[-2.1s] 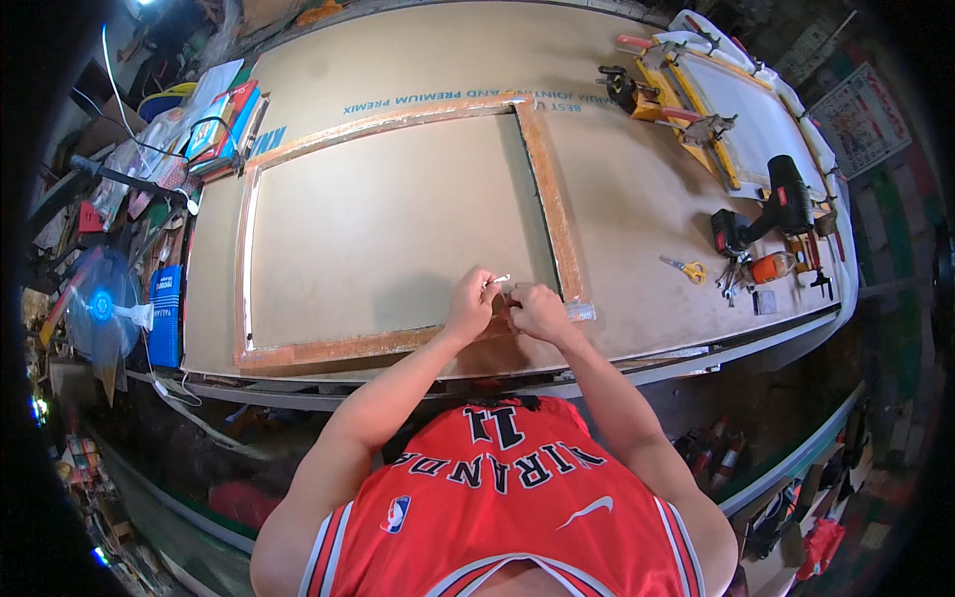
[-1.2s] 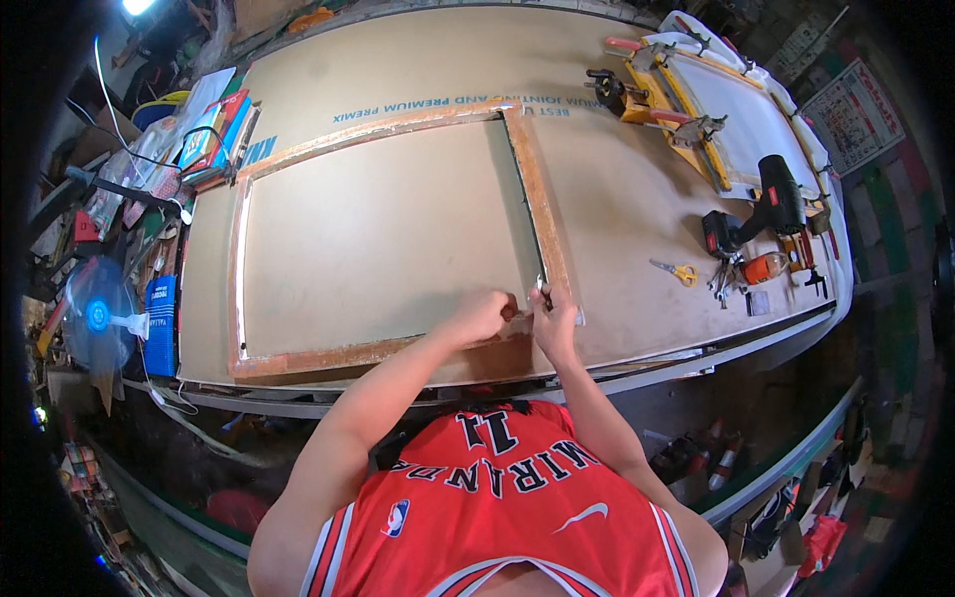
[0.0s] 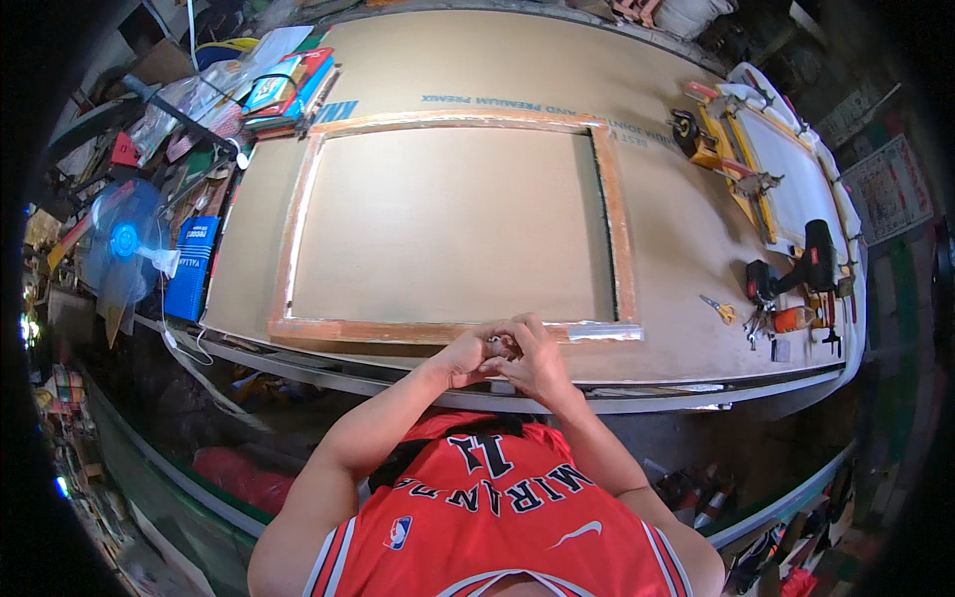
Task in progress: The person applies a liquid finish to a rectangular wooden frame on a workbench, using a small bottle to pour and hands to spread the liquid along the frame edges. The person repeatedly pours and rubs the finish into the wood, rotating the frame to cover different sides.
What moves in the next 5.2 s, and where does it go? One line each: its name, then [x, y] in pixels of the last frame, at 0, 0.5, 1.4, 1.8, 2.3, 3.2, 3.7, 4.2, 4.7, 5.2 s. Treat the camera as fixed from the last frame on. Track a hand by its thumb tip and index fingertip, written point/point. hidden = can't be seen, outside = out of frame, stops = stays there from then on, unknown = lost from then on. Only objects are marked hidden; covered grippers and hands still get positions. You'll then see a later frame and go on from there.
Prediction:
rectangular wooden frame: [452, 225] [452, 225] [452, 225] [449, 228] [460, 224] [508, 198] [525, 206] [517, 208] [514, 208] [522, 205]
crumpled whitish tape scrap: [500, 346] [339, 359] hidden hidden hidden hidden hidden hidden hidden hidden
small whitish tape scrap: hidden hidden hidden hidden hidden hidden hidden hidden [487, 303] [487, 336]
left hand: [509, 338]/[517, 335] [334, 324]/[356, 311] [287, 350]/[294, 348] [338, 339]/[337, 312] [444, 355]/[455, 320] [460, 274]/[456, 263] [445, 297]/[446, 307] [433, 292]/[434, 305] [433, 299]/[421, 313] [480, 336]/[494, 333]
right hand: [498, 361]/[502, 326] [347, 329]/[352, 303] [277, 404]/[272, 378] [342, 381]/[349, 372] [486, 350]/[493, 338] [531, 354]/[572, 349] [474, 341]/[469, 344] [461, 334]/[470, 343] [490, 301]/[489, 295] [500, 341]/[495, 328]

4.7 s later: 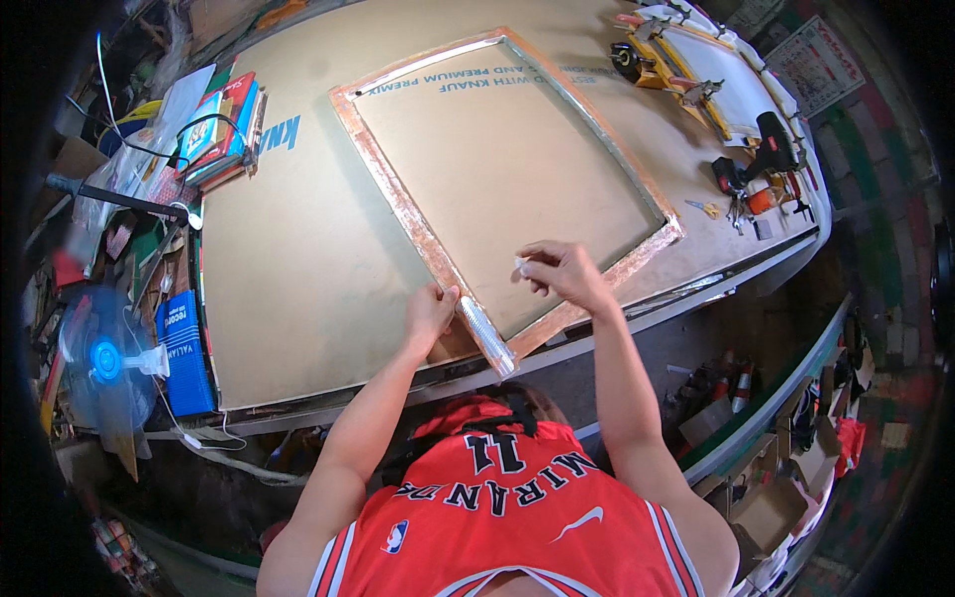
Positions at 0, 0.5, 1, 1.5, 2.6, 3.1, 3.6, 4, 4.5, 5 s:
rectangular wooden frame: [500, 173] [512, 168] [523, 168] [522, 167] [501, 187] [456, 205] [458, 202] [453, 205] [451, 203] [476, 175]
small whitish tape scrap: [522, 267] [522, 300] hidden hidden hidden hidden hidden hidden hidden hidden
yellow tape strip: hidden hidden hidden hidden hidden hidden hidden hidden [583, 283] [520, 335]
left hand: [455, 285]/[446, 303] [515, 302]/[525, 295] [552, 276]/[558, 273] [566, 251]/[566, 253] [605, 299]/[586, 267] [559, 287]/[553, 278] [576, 297]/[574, 271] [590, 309]/[557, 292] [596, 290]/[561, 268] [525, 347]/[520, 306]
right hand: [526, 263]/[519, 259] [536, 300]/[526, 290] [631, 270]/[621, 250] [607, 286]/[598, 264] [636, 244]/[643, 242] [583, 304]/[585, 293] [585, 304]/[588, 302] [590, 307]/[593, 296] [592, 304]/[584, 301] [518, 359]/[507, 349]

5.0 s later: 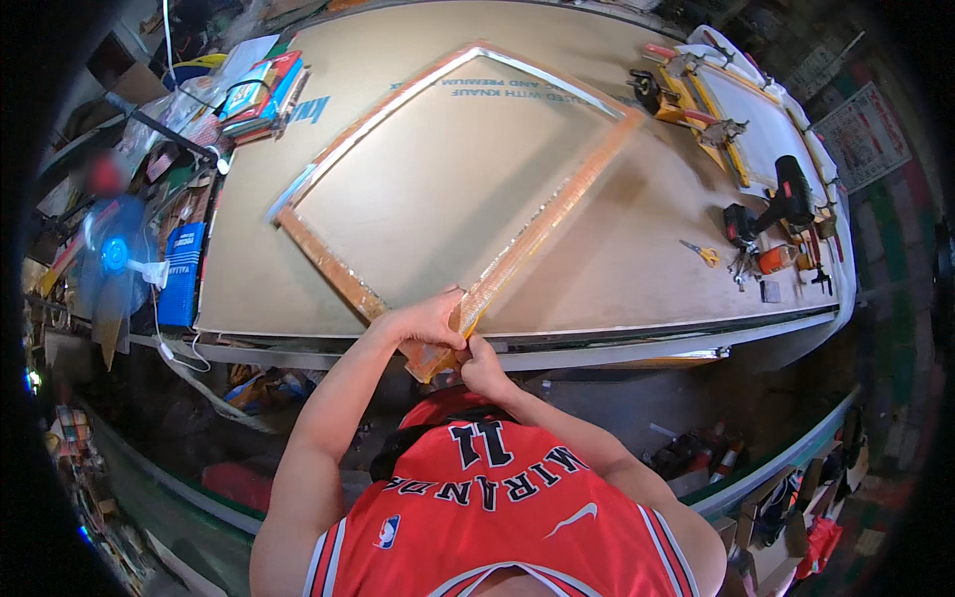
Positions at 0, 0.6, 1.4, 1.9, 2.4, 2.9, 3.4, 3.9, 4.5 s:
rectangular wooden frame: [455, 172] [453, 185] [451, 178] [444, 169] [435, 170] [437, 166] [440, 163] [394, 146] [415, 174]
yellow tape strip: [469, 337] [379, 328] [347, 317] [330, 308] [366, 313] [338, 309] [351, 310] [335, 286] [329, 315]
left hand: [463, 346]/[472, 306] [368, 329]/[386, 299] [327, 315]/[328, 329] [327, 316]/[327, 321] [353, 335]/[356, 338] [306, 295]/[313, 309] [315, 297]/[322, 305] [328, 294]/[329, 295] [320, 318]/[330, 324]
right hand: [460, 360]/[452, 347] [403, 338]/[398, 316] [423, 291]/[429, 265] [398, 281]/[409, 256] [389, 288]/[384, 262] [372, 296]/[365, 266] [359, 285]/[369, 259] [298, 245]/[315, 223] [352, 300]/[338, 287]

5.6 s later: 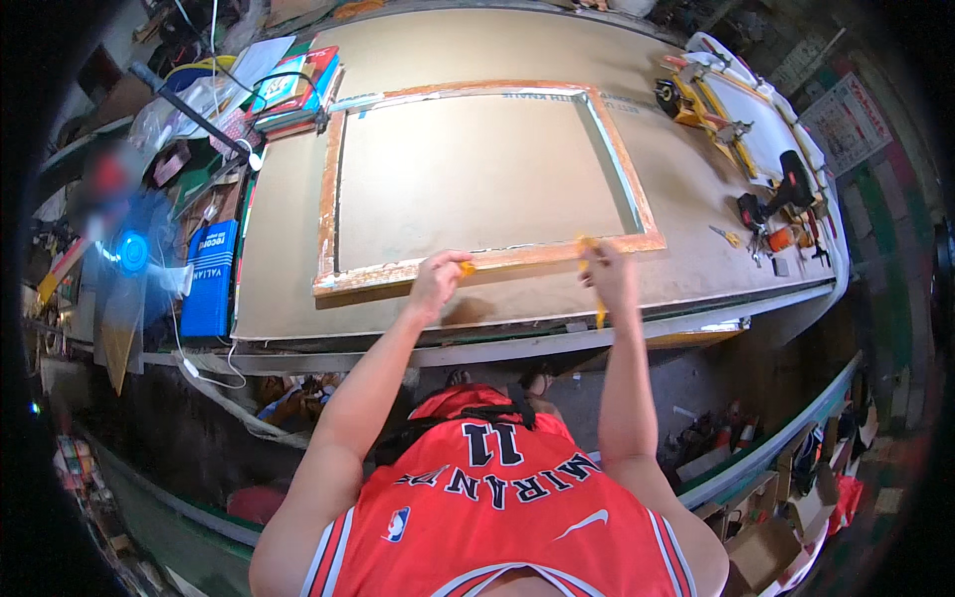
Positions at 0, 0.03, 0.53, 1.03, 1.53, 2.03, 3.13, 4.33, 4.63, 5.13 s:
yellow tape strip: [592, 284] [579, 287] [540, 292] [549, 296] [527, 282] [510, 282] [548, 294] hidden hidden hidden
left hand: [454, 268]/[469, 262] [464, 269]/[480, 261] [515, 291]/[526, 291] [530, 276]/[562, 287] [530, 282]/[548, 276] [515, 288]/[517, 276] [510, 279]/[527, 272] [304, 374]/[306, 373] [312, 366]/[313, 363] [340, 249]/[345, 241]
right hand: [584, 250]/[585, 246] [569, 260]/[573, 253] [518, 302]/[519, 281] [566, 264]/[556, 280] [541, 262]/[544, 254] [536, 236]/[534, 231] [567, 267]/[555, 256] [390, 316]/[391, 312] [393, 320]/[396, 317] [423, 307]/[425, 304]

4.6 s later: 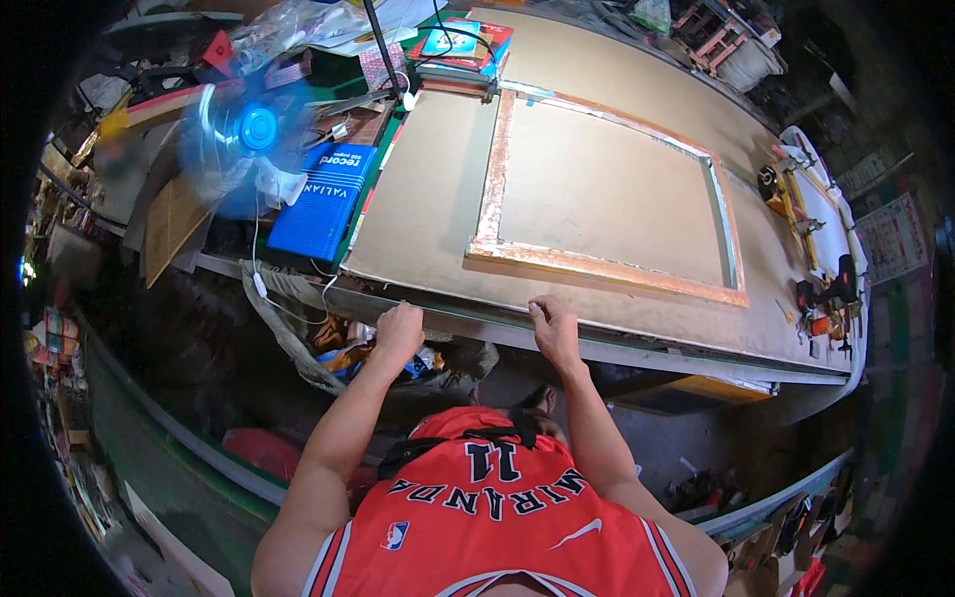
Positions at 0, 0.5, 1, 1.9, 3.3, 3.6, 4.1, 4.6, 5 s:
rectangular wooden frame: [619, 191] [617, 195] [617, 204] [625, 206] [635, 217] stops
left hand: [413, 326]/[413, 324] [486, 221]/[493, 215] [495, 211]/[504, 207] [499, 267]/[505, 265] [522, 240]/[530, 227] [525, 234]/[530, 231] [523, 243]/[524, 243] [455, 344]/[463, 344] [513, 312]/[512, 307]
right hand: [533, 305]/[534, 303] [563, 302]/[563, 299] [585, 270]/[588, 270] [576, 269]/[580, 276] [535, 262]/[540, 265] [546, 291]/[548, 292] [552, 280]/[552, 275] [487, 354]/[492, 345] [544, 306]/[544, 300]

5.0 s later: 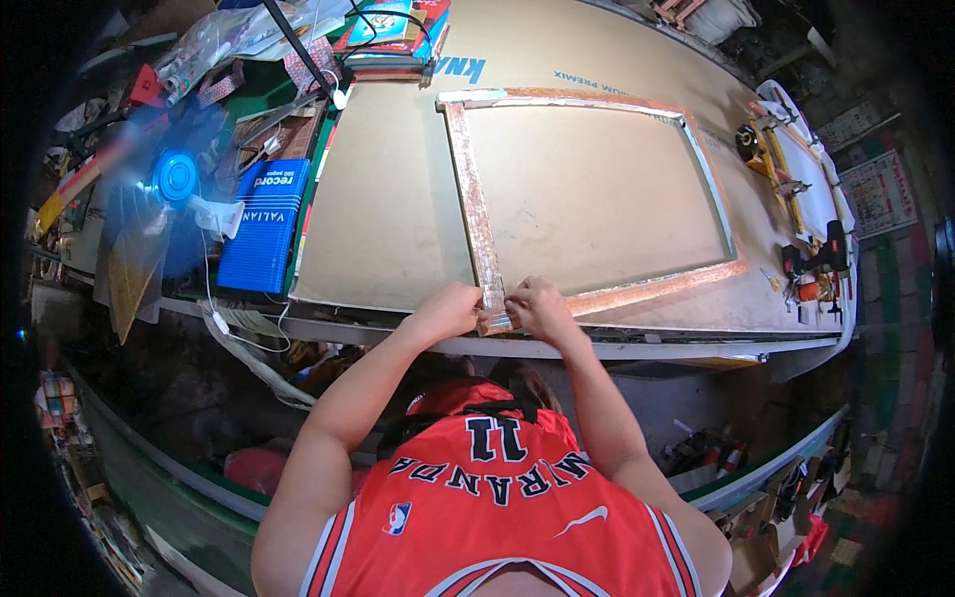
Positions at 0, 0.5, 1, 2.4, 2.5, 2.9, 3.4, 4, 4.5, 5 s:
rectangular wooden frame: [601, 199] [599, 199] [601, 200] [617, 217] [621, 218] [621, 201] [632, 195] [638, 167] [659, 184] [647, 184]
left hand: [474, 316]/[473, 309] [483, 315]/[477, 306] [483, 299]/[479, 289] [603, 344]/[622, 317] [602, 342]/[620, 318] [644, 313]/[652, 292] [516, 224]/[507, 225] [613, 300]/[618, 284] [564, 252]/[574, 232] [608, 298]/[615, 267]
right hand: [507, 307]/[507, 299] [510, 304]/[511, 303] [505, 307]/[510, 305] [688, 280]/[688, 265] [689, 276]/[695, 263] [665, 286]/[674, 282] [563, 336]/[572, 303] [687, 289]/[697, 273] [616, 297]/[623, 299] [669, 296]/[672, 296]

